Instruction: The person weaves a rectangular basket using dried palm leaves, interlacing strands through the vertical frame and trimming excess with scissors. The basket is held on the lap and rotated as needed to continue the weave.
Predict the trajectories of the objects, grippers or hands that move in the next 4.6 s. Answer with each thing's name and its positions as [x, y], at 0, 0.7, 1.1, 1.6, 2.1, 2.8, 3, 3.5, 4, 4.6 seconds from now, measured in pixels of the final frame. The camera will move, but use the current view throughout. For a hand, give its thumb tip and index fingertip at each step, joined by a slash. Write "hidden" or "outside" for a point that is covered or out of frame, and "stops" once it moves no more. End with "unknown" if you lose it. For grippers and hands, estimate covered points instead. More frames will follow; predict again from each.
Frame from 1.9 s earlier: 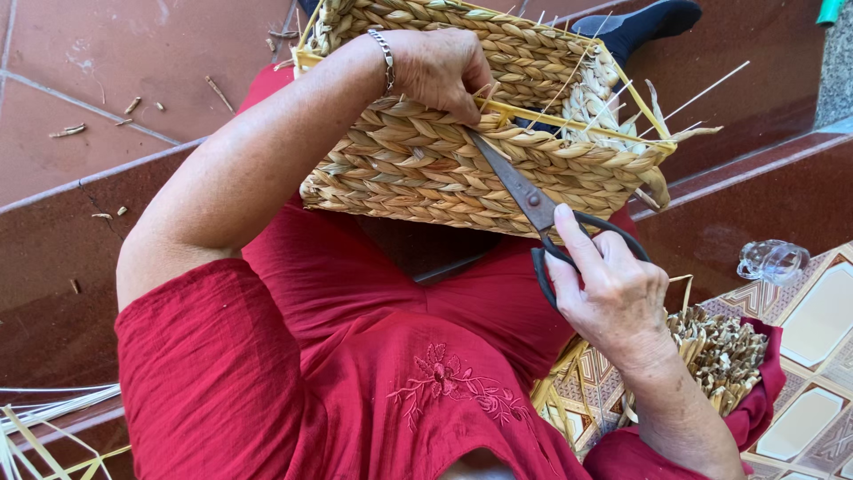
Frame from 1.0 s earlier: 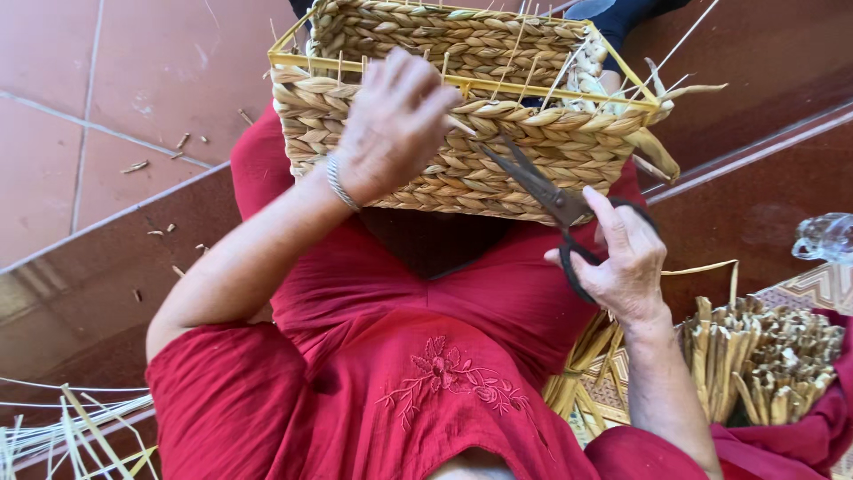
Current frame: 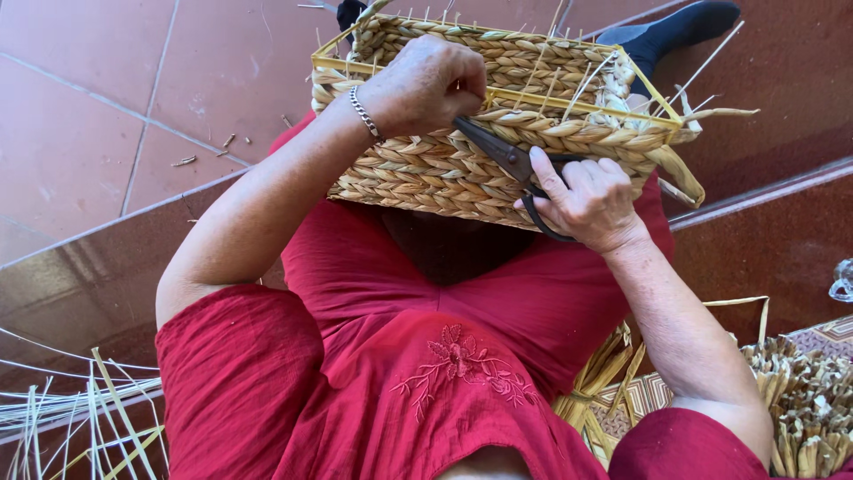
woven rectangular basket: [493, 133] [480, 124] [476, 126] [499, 124] [479, 108] [510, 111] [518, 110] [516, 133] [503, 123] [486, 125]
black-handled scissors: [522, 168] [513, 169] [466, 160] [555, 174] [715, 252] [718, 276] [716, 283] [690, 268] stops
long dried palm strand: [680, 173] [680, 173] [680, 173] [680, 173] [680, 173] [680, 173] [680, 173] [680, 173] [642, 158] [640, 176]
left hand: [475, 103]/[476, 97] [406, 137]/[395, 141] [400, 136]/[392, 136] [253, 110]/[251, 109] [361, 125]/[302, 66] [585, 95]/[593, 82] [580, 81]/[577, 78] [621, 146]/[673, 121] [624, 126]/[624, 129] [621, 135]/[600, 136]
right hand: [522, 197]/[533, 150] [535, 201]/[526, 156] [491, 190]/[474, 144] [555, 210]/[577, 160] [675, 259]/[731, 249] [683, 289]/[720, 289] [694, 295]/[715, 298] [656, 284]/[671, 287] [658, 137]/[688, 103] [643, 189]/[659, 175]

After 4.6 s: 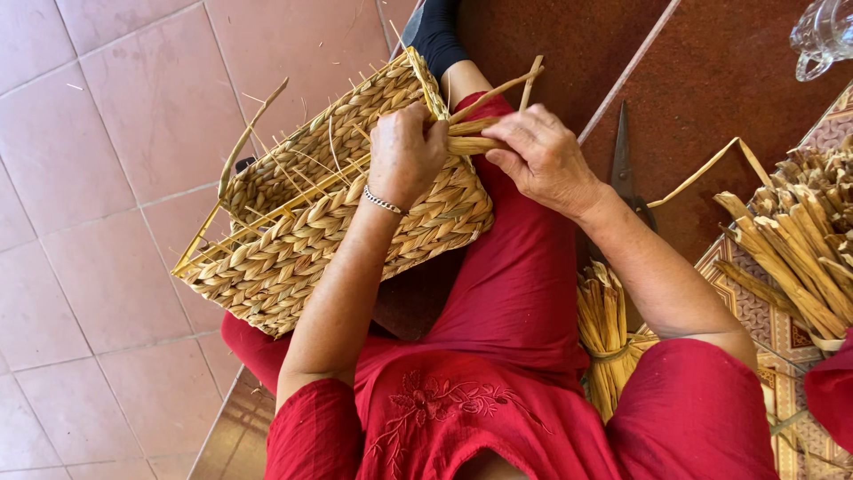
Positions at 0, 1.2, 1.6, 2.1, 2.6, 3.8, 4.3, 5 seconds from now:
woven rectangular basket: [344, 197] [383, 190] [383, 210] [341, 215] [355, 202] [379, 193] [384, 195] [368, 200]
long dried palm strand: [477, 144] [372, 229] [370, 285] [382, 263] [389, 235] [400, 257] [448, 265] [382, 271]
left hand: [442, 122]/[430, 135] [272, 240]/[263, 257] [282, 292]/[275, 269] [303, 314]/[269, 280] [295, 303]/[276, 295] [320, 284]/[300, 264] [319, 277]/[300, 270] [299, 270]/[286, 254]
right hand: [481, 157]/[486, 134] [427, 232]/[439, 225] [387, 292]/[402, 287] [275, 342]/[267, 331] [303, 281]/[298, 258] [351, 290]/[347, 283] [337, 271]/[330, 266] [336, 333]/[309, 306]

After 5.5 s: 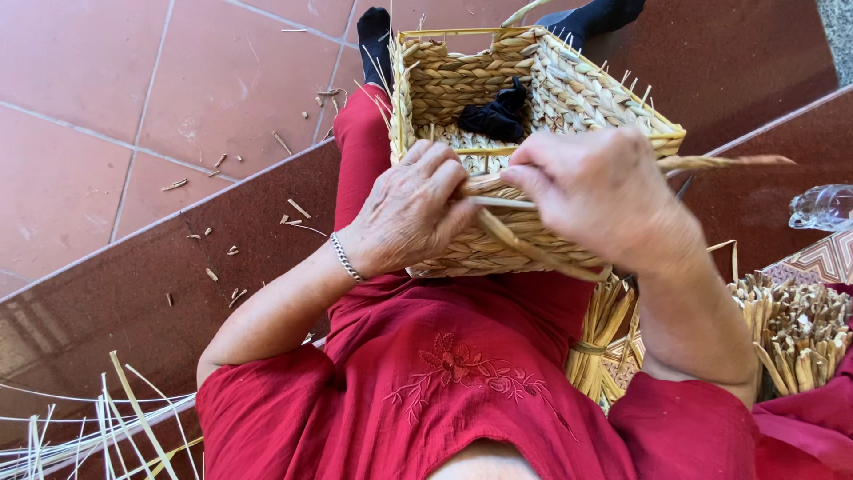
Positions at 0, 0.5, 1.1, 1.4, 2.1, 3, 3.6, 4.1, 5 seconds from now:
long dried palm strand: [533, 251] [499, 218] [496, 213] [555, 222] [482, 113] [478, 173] [514, 123] [585, 99] [576, 108]
left hand: [473, 207]/[459, 188] [447, 223]/[455, 201] [478, 151]/[468, 136] [478, 151]/[469, 140] [430, 166]/[464, 124] [459, 111]/[447, 115] [551, 58]/[518, 64] [528, 175]/[511, 175] [541, 168]/[509, 175]
right hand: [506, 167]/[515, 163] [472, 167]/[512, 167] [507, 237]/[540, 206] [628, 267]/[638, 262] [470, 207]/[481, 194] [475, 208]/[497, 193] [468, 211]/[465, 187] [474, 202]/[484, 185] [779, 135]/[786, 128]

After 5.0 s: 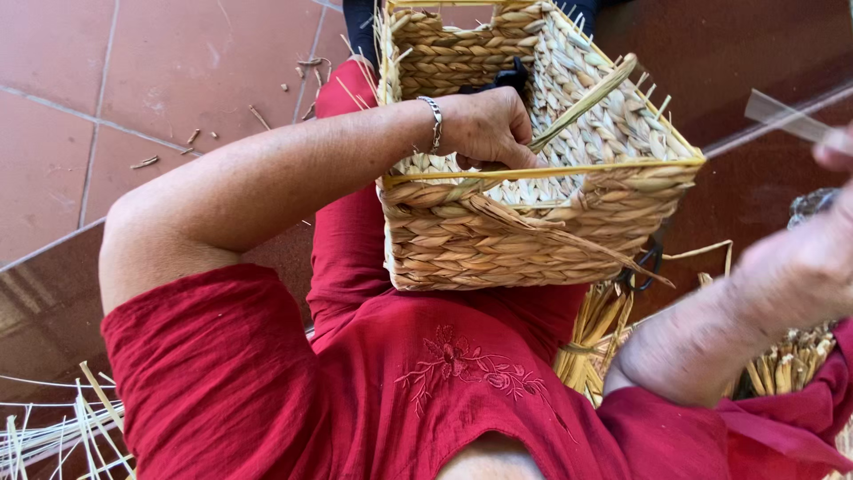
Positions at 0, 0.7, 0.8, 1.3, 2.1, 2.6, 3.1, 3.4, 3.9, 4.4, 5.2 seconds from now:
woven rectangular basket: [526, 153] [522, 148] [523, 144] [518, 150] [519, 146] [508, 137] [520, 137] [520, 127] [491, 137] [520, 141] [544, 132]
long dried palm strand: [584, 104] [609, 79] [645, 104] [631, 93] [589, 120] [216, 140] [235, 199] [294, 233] [312, 184] [374, 157] [414, 193]
left hand: [540, 168]/[505, 173] [509, 175]/[503, 153] [498, 190]/[499, 161] [593, 107]/[572, 143] [425, 169]/[426, 135] [338, 132]/[371, 136] [330, 162]/[371, 157] [350, 213]/[404, 222] [192, 14]/[234, 22] outside [543, 149]/[560, 114]
right hand: [800, 156]/[808, 148] [588, 246]/[602, 235] [527, 248]/[538, 230] [548, 196]/[565, 175] [617, 100]/[638, 79] [459, 202]/[473, 161] [516, 158]/[527, 147] [519, 149]/[544, 146] [549, 156]/[559, 154] [575, 164]/[589, 140] [523, 183]/[514, 153]

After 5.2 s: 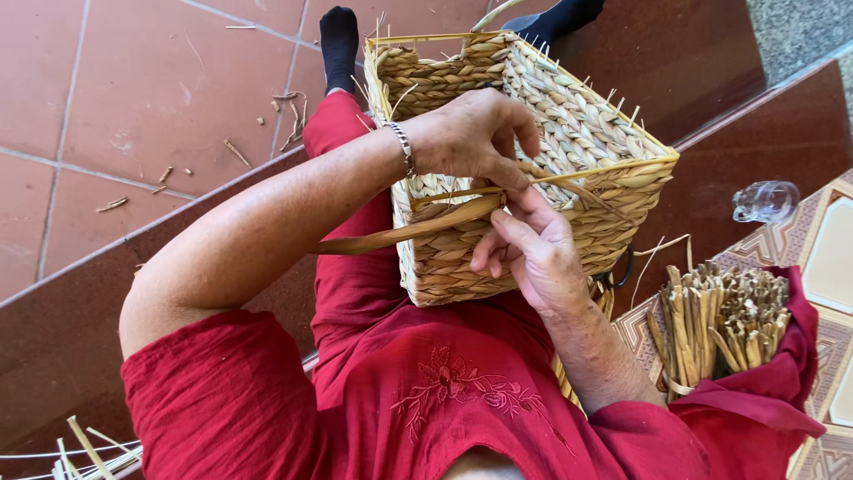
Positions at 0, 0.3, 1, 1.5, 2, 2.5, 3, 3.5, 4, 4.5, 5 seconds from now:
woven rectangular basket: [513, 171] [527, 160] [527, 161] [535, 161] [543, 161] [554, 163] [554, 170] [563, 160] [575, 165] [466, 159] [419, 169]
long dried palm strand: [400, 233] [395, 229] [389, 230] [387, 237] [414, 265] [423, 272] [400, 287] [408, 293] [376, 263] [348, 237] [297, 258]
left hand: [514, 185]/[525, 154] [445, 107]/[455, 11] [445, 180]/[450, 171] [432, 195]/[442, 195] [445, 214]/[455, 187] [479, 215]/[466, 197] [514, 212]/[531, 166] [474, 217]/[444, 210] [470, 167]/[441, 176] [339, 180]/[322, 179] [290, 176]/[262, 183]
right hand: [501, 217]/[489, 190] [503, 212]/[487, 175] [501, 213]/[486, 178] [500, 214]/[485, 183] [501, 217]/[483, 184] [497, 222]/[489, 178] [498, 227]/[480, 197] [518, 204]/[485, 174] [501, 198]/[503, 143] [609, 259]/[607, 249] [596, 303]/[601, 300]

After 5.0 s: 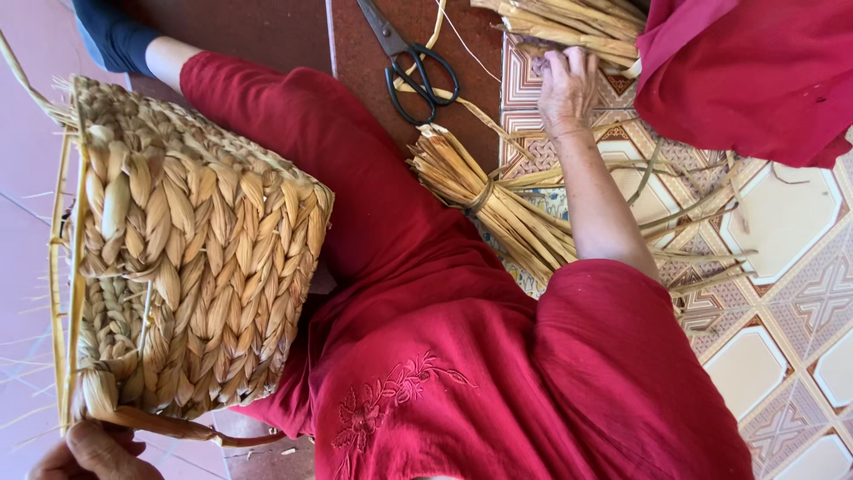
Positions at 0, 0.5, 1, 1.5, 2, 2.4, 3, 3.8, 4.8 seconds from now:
woven rectangular basket: [187, 253] [156, 244] [47, 333] [61, 337] [37, 364] [35, 378] [32, 370] [29, 372] outside
long dried palm strand: [180, 428] [113, 399] [113, 399] [143, 450] [187, 477] outside outside outside outside
long dried palm strand: hidden [462, 73] [154, 423] [111, 471] outside outside outside outside outside
left hand: [78, 429]/[88, 436] [114, 395]/[104, 402] [104, 445]/[101, 418] outside [90, 426]/[19, 440] [95, 436]/[49, 444] [120, 427]/[79, 435] [127, 422]/[124, 428] outside
right hand: [544, 66]/[545, 56] [475, 79]/[479, 72] [206, 409]/[162, 422] [115, 375]/[50, 423] [126, 385]/[77, 434] [69, 413]/[31, 440] [58, 420]/[13, 438] [47, 429]/[41, 435] [80, 440]/[28, 477]

